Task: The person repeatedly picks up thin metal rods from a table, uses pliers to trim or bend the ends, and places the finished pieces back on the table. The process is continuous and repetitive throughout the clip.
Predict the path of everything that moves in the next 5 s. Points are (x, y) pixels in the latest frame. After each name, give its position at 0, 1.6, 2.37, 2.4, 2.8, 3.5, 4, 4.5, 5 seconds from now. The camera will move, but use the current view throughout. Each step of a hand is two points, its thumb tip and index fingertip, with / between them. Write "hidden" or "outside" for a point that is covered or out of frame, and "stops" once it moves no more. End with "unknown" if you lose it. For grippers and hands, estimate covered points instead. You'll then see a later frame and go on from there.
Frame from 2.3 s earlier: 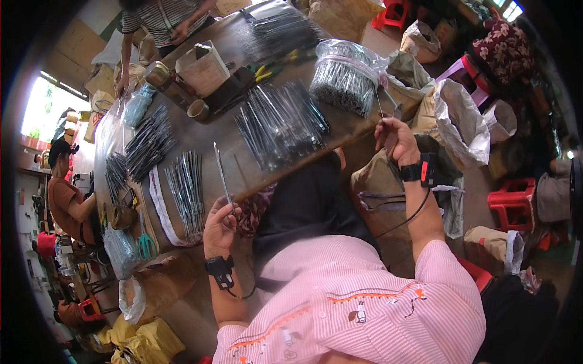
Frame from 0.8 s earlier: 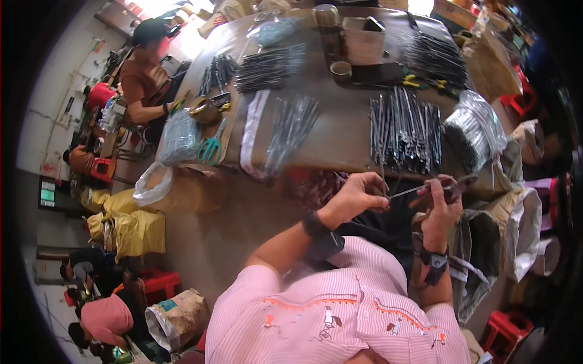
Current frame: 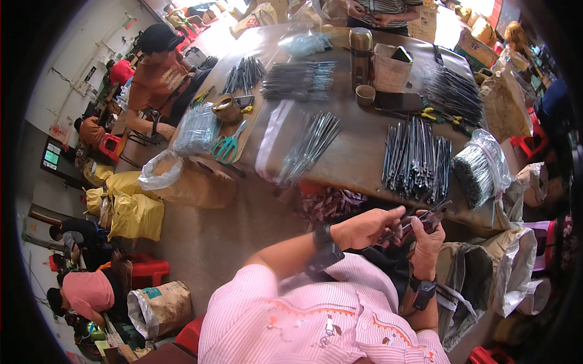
dark-handled pliers: (426, 219) (403, 227) (404, 225) (404, 224) (409, 224) (399, 226) (448, 227) (484, 208) (484, 214)
long hinged metal rod: (408, 227) (408, 248) (411, 207) (411, 205) (330, 130) hidden hidden hidden hidden
thin silver wire rod: (421, 217) (415, 205) (408, 202) (407, 201) (327, 130) hidden hidden hidden hidden
long hinged metal rod: hidden hidden hidden hidden hidden hidden (370, 156) (370, 166) (360, 164)
left hand: (400, 212)/(401, 230) (388, 215)/(395, 209) (380, 219)/(383, 204) (379, 218)/(382, 203) (316, 153)/(314, 151) (372, 168)/(364, 160) (361, 162)/(366, 162) (355, 184)/(362, 181) (346, 192)/(351, 184)
right hand: (416, 218)/(419, 212) (399, 251)/(405, 213) (403, 241)/(402, 227) (403, 240)/(401, 226) (404, 245)/(402, 227) (394, 248)/(390, 230) (439, 241)/(435, 233) (479, 215)/(483, 211) (488, 211)/(485, 209)

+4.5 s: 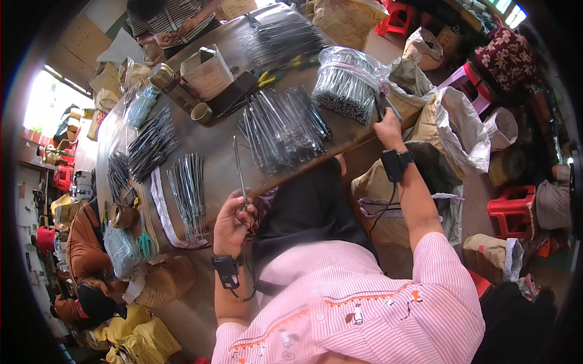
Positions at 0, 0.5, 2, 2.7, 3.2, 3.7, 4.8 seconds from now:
dark-handled pliers: (381, 110) (383, 117) (332, 171) (325, 178) (334, 194) (327, 198) (317, 194)
long hinged metal rod: (240, 173) (230, 180) (285, 187) (295, 213) (337, 213) (338, 214) (175, 191)
thin silver wire rod: hidden (379, 102) (309, 187) (311, 189) (311, 177) (310, 180) (176, 190)
left hand: (240, 198)/(245, 189) (237, 212)/(237, 201) (301, 216)/(300, 207) (303, 202)/(303, 202) (296, 202)/(301, 193) (296, 203)/(301, 193) (178, 207)/(178, 209)
right hand: (380, 120)/(383, 113) (384, 111)/(380, 112) (318, 173)/(314, 166) (310, 187)/(311, 184) (338, 217)/(320, 201) (337, 212)/(318, 190) (327, 214)/(312, 201)

